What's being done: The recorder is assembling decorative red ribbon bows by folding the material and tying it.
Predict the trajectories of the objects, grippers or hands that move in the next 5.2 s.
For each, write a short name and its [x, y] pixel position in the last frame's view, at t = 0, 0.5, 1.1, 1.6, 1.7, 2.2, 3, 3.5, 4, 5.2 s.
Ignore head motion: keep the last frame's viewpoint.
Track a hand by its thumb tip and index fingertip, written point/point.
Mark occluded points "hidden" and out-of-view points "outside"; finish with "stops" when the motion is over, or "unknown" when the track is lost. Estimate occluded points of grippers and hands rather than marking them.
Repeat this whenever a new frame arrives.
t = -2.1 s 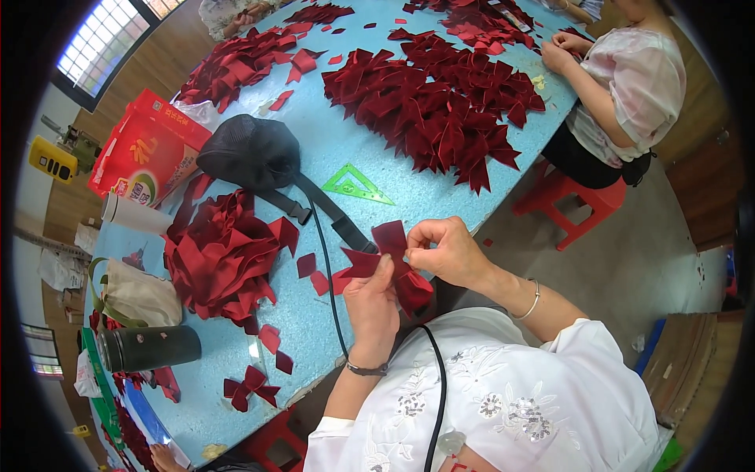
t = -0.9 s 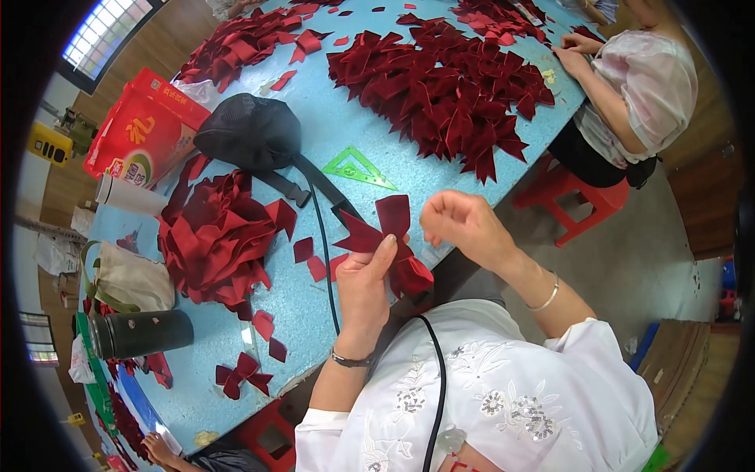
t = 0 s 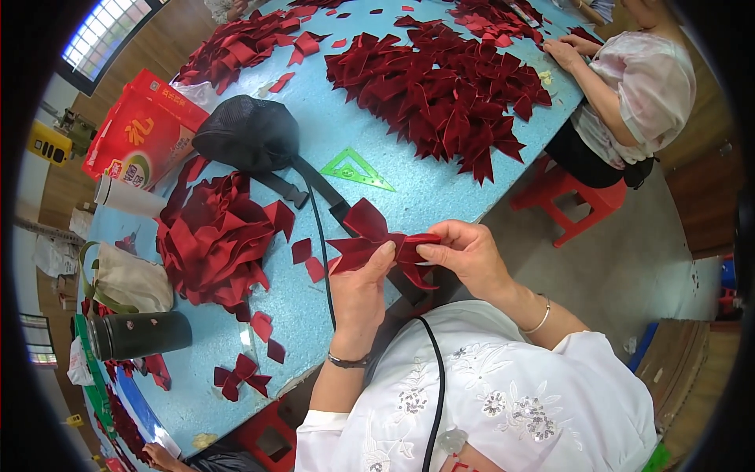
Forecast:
dark red velvet ribbon bow: [387, 244] [386, 245] [394, 241] [391, 238] [390, 237] [386, 238] [396, 240] [396, 240] [397, 236] [408, 241]
left hand: [388, 247]/[380, 237] [383, 245]/[374, 233] [395, 244]/[383, 225] [393, 240]/[384, 221] [394, 241]/[383, 221] [394, 243]/[386, 226] [404, 246]/[395, 227] [406, 246]/[398, 228] [404, 240]/[400, 225] [374, 259]/[405, 234]
right hand: [424, 248]/[419, 241] [427, 237]/[419, 244] [426, 237]/[425, 229] [429, 248]/[428, 226] [429, 246]/[431, 226] [424, 250]/[427, 236] [431, 249]/[436, 241] [430, 250]/[436, 242] [430, 220]/[436, 225] [451, 224]/[444, 215]

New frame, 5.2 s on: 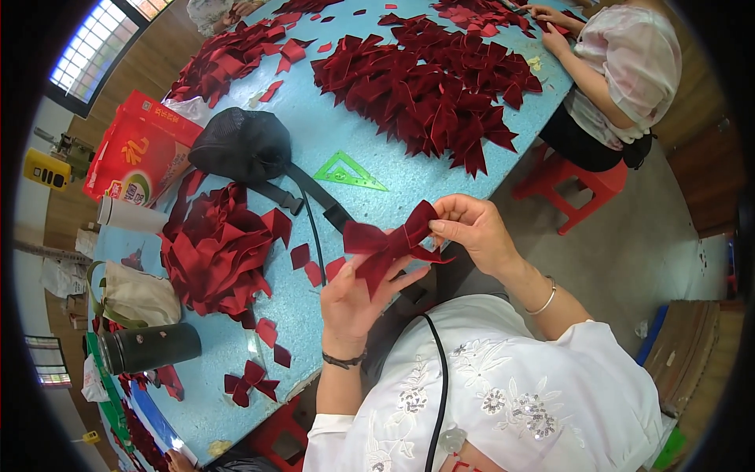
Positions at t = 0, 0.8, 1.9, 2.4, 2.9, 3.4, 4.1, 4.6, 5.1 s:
dark red velvet ribbon bow: [393, 244] [407, 228] [419, 235] [414, 255] [413, 242] [416, 252] [416, 252] [420, 248] [410, 248]
left hand: [359, 263]/[389, 238] [401, 239]/[405, 233] [385, 252]/[395, 241] [417, 265]/[419, 256] [413, 246]/[412, 241] [406, 242]/[410, 245] [404, 249]/[403, 257] [418, 249]/[418, 237] [414, 250]/[416, 242]
right hand: [436, 224]/[429, 216] [441, 223]/[430, 228] [453, 197]/[441, 211] [433, 218]/[429, 214] [424, 236]/[420, 228] [427, 248]/[424, 233] [427, 245]/[422, 237] [425, 245]/[420, 241] [424, 226]/[422, 222]

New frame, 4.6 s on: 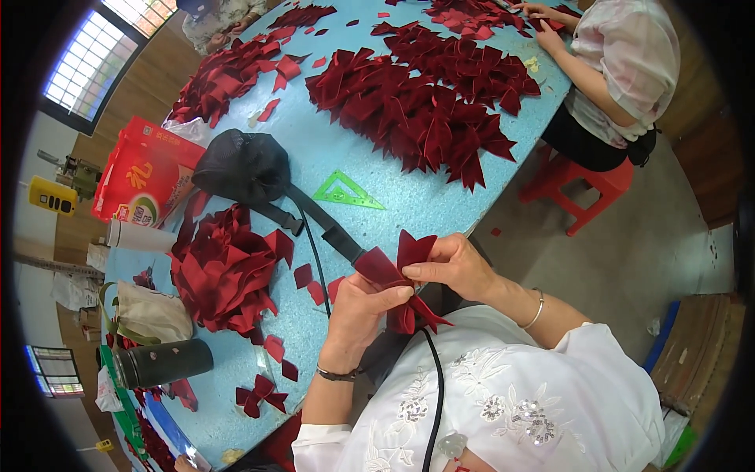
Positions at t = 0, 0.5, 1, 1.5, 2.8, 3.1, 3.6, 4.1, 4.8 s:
dark red velvet ribbon bow: [405, 280] [395, 280] [410, 292] [412, 315] [409, 334] [407, 333] [404, 332] [413, 332] [426, 320]
left hand: [402, 281]/[403, 268] [399, 280]/[402, 272] [412, 295]/[415, 289] [415, 314]/[412, 318] [420, 327]/[416, 325] [415, 327]/[410, 326] [417, 319]/[410, 319] [429, 320]/[429, 286] [429, 319]/[429, 319]
right hand: [410, 276]/[406, 272] [407, 258]/[405, 254] [426, 232]/[424, 225] [390, 292]/[398, 282] [416, 311]/[409, 308] [415, 307]/[412, 303] [413, 304]/[407, 300] [415, 311]/[413, 302] [413, 295]/[410, 283]

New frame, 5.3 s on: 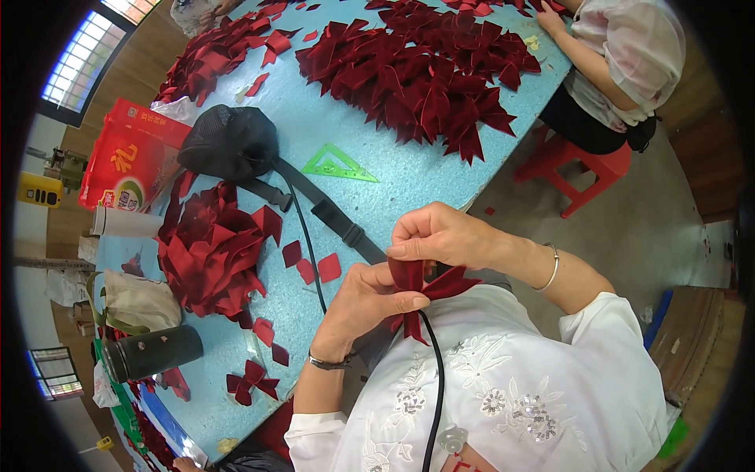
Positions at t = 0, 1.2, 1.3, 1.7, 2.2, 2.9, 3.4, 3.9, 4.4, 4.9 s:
dark red velvet ribbon bow: [419, 291] [415, 294] [416, 294] [420, 291] [413, 283] [402, 280] [355, 262] [327, 267] [327, 273] [336, 275]
left hand: [425, 300]/[426, 284] [406, 287]/[411, 292] [407, 287]/[412, 291] [413, 286]/[417, 288] [403, 281]/[413, 281] [391, 275]/[399, 283] [344, 257]/[352, 256] [322, 268]/[324, 263] [325, 269]/[324, 260] [337, 297]/[332, 271]
right hand: [395, 248]/[403, 258] [419, 259]/[409, 254] [417, 260]/[407, 256] [420, 253]/[413, 251] [410, 240]/[403, 242] [399, 235]/[391, 237] [417, 225]/[405, 232] [366, 280]/[364, 266] [343, 296]/[343, 269] [356, 290]/[351, 271]

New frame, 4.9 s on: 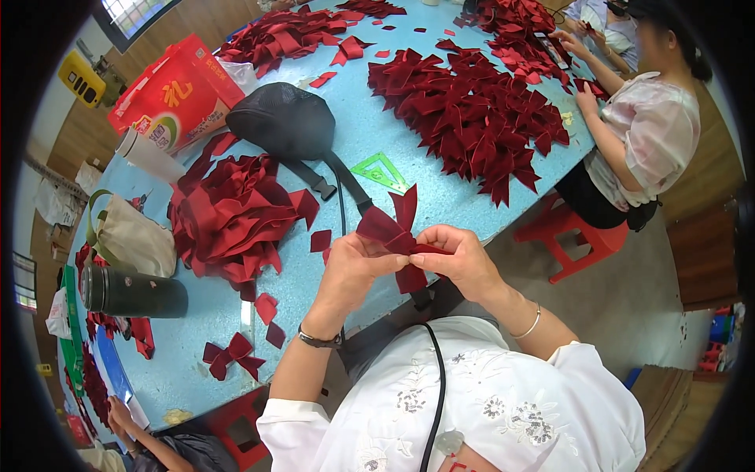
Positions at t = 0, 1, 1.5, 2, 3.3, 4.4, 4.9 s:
dark red velvet ribbon bow: [403, 243] [419, 230] [422, 243] [419, 250] [446, 254] [443, 258] [432, 250]
left hand: [403, 260]/[401, 238] [419, 262]/[414, 240] [408, 247]/[410, 239] [421, 268]/[415, 231] [436, 274]/[430, 223] [441, 268]/[429, 236] [429, 258]/[422, 226]
right hand: [417, 260]/[413, 245] [434, 251]/[433, 231] [445, 252]/[444, 254] [447, 258]/[446, 257] [470, 252]/[469, 241] [461, 260]/[454, 245] [485, 224]/[483, 208]

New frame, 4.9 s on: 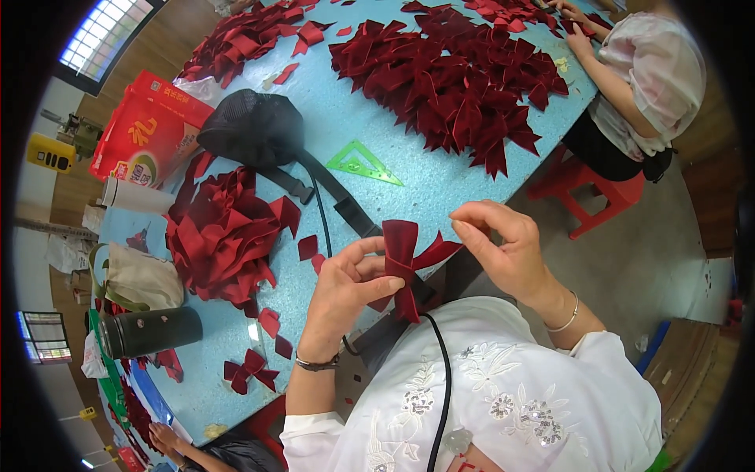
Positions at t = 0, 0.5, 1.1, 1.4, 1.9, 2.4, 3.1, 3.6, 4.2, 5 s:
dark red velvet ribbon bow: [405, 269] [421, 262] [436, 264] [430, 269] [440, 295] [448, 311] [452, 290] [444, 286] [373, 185] [422, 99]
left hand: [401, 281]/[392, 242] [417, 274]/[420, 253] [436, 265]/[439, 256] [425, 267]/[429, 258] [437, 292]/[437, 283] [452, 308]/[446, 297] [447, 297]/[450, 283] [438, 286]/[438, 280] [363, 181]/[358, 195] [409, 103]/[411, 102]
right hand: [460, 235]/[455, 215] [453, 247]/[450, 240] [453, 260]/[463, 255] [453, 246]/[458, 233] [448, 271]/[442, 262] [450, 286]/[459, 274] [459, 250]/[460, 230] [437, 250]/[445, 254] [462, 179]/[471, 195] [434, 100]/[433, 98]

